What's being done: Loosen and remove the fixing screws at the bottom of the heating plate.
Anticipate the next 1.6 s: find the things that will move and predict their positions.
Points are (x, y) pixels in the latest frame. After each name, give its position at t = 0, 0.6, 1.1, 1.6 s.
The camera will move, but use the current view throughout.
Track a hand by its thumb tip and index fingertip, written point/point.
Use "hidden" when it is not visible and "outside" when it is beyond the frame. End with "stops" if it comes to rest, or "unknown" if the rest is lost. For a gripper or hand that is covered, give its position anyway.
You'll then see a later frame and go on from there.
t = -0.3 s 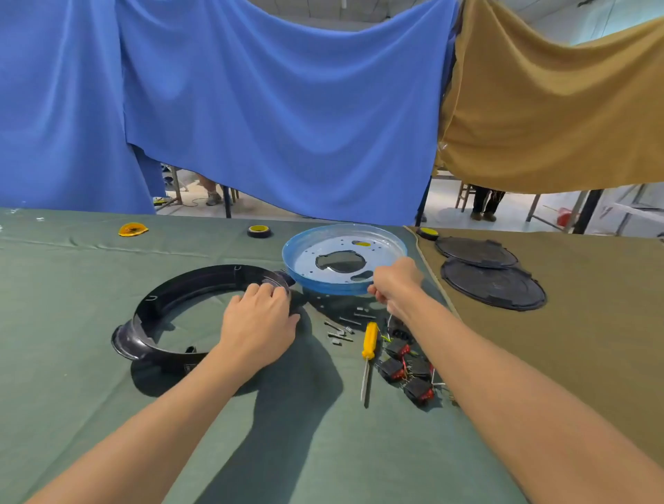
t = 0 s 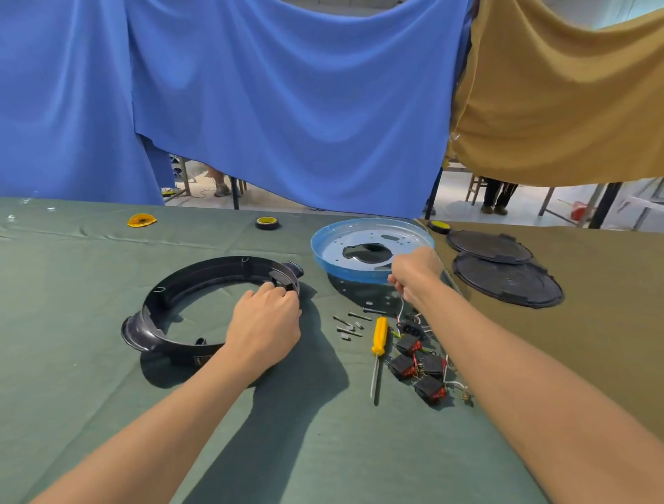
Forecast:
black plastic ring housing: (213, 309) (220, 301) (226, 295) (228, 293)
blue round metal plate: (371, 249) (359, 276) (357, 271) (353, 268)
left hand: (299, 301)/(290, 302) (300, 292)/(297, 295) (300, 298)/(300, 284) (280, 311)/(275, 310)
right hand: (403, 264)/(403, 263) (409, 286)/(409, 285) (403, 286)/(412, 280) (404, 288)/(402, 276)

